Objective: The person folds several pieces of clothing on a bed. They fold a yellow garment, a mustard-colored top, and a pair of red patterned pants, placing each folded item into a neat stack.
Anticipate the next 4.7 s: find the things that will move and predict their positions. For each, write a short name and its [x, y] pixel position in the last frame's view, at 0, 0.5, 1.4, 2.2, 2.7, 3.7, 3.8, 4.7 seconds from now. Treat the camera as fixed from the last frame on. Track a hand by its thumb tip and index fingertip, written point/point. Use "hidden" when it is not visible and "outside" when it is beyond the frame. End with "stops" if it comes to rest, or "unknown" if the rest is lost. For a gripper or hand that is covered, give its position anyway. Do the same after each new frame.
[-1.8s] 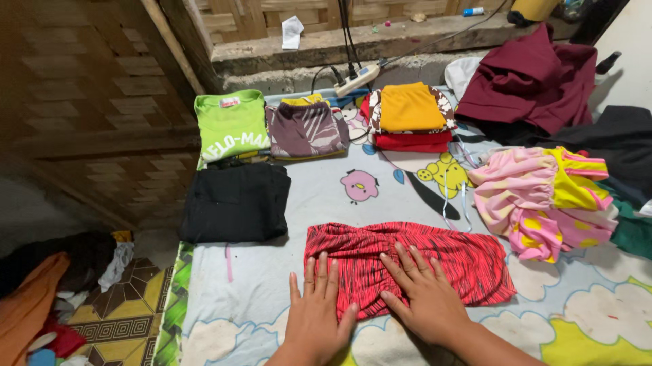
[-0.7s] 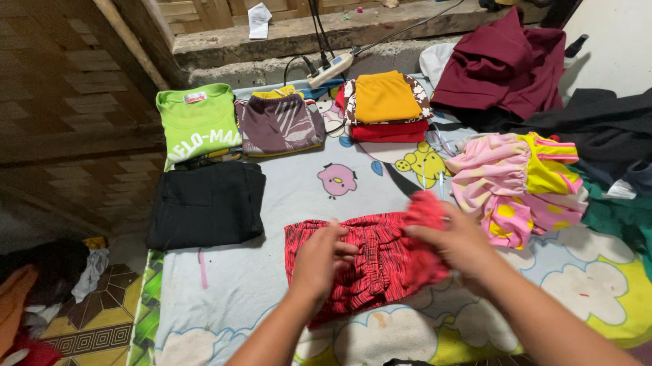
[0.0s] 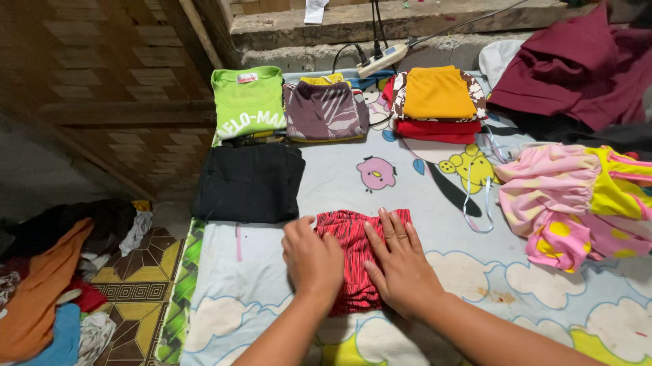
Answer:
red patterned pants: [359, 259] [365, 249] [362, 258] [367, 255] [392, 186] [384, 240] [388, 240] [391, 238]
left hand: [327, 233]/[316, 220] [372, 256]/[374, 219] [366, 259]/[329, 215] [361, 265]/[340, 225] [291, 190]/[326, 187] [376, 243]/[359, 208] [364, 225]/[348, 201] [351, 204]/[339, 210]
right hand: [365, 262]/[369, 220] [376, 287]/[389, 239] [380, 260]/[387, 219] [394, 252]/[426, 242] [390, 189]/[388, 176] [404, 241]/[418, 206] [416, 233]/[441, 201] [435, 219]/[433, 227]

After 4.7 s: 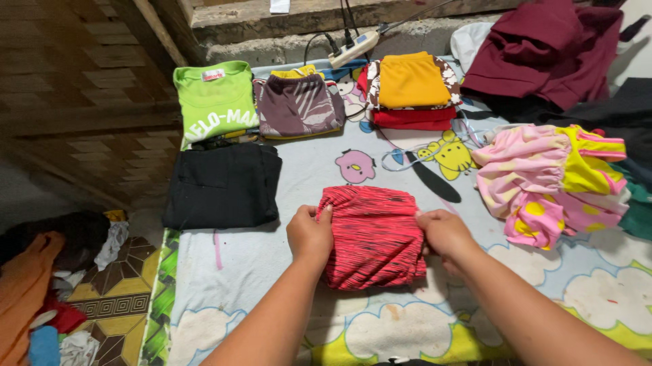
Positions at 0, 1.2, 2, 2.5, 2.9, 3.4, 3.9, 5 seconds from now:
red patterned pants: [372, 237] [374, 245] [373, 242] [373, 243] [376, 246] [372, 247] [372, 231] [292, 69]
left hand: [328, 206]/[317, 213] [341, 232]/[323, 218] [363, 215]/[348, 184] [372, 240]/[359, 205] [366, 241]/[354, 205] [356, 246]/[319, 243] [350, 214]/[358, 224] [287, 85]/[272, 65]
right hand: [415, 214]/[413, 223] [417, 228]/[431, 220] [391, 200]/[400, 183] [387, 234]/[396, 201] [393, 233]/[398, 199] [392, 248]/[424, 245] [390, 221]/[383, 227] [313, 83]/[323, 55]

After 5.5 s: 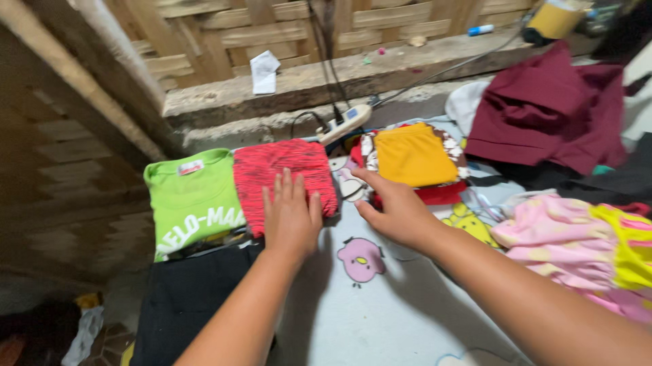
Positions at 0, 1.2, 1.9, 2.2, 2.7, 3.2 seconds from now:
red patterned pants: [284, 183] [295, 207] stops
pink and yellow polka-dot dress: [583, 249] [471, 260] [579, 194] [592, 204] [580, 201] [517, 297]
left hand: [317, 197]/[298, 177] [501, 317]/[503, 315] [475, 333]/[474, 333] [492, 342]/[488, 344] [515, 351]/[507, 348] [500, 291]/[502, 265]
right hand: [360, 207]/[358, 175] outside/[535, 294] [624, 259]/outside [626, 265]/[639, 277] [562, 254]/[582, 260] [603, 340]/[551, 277]

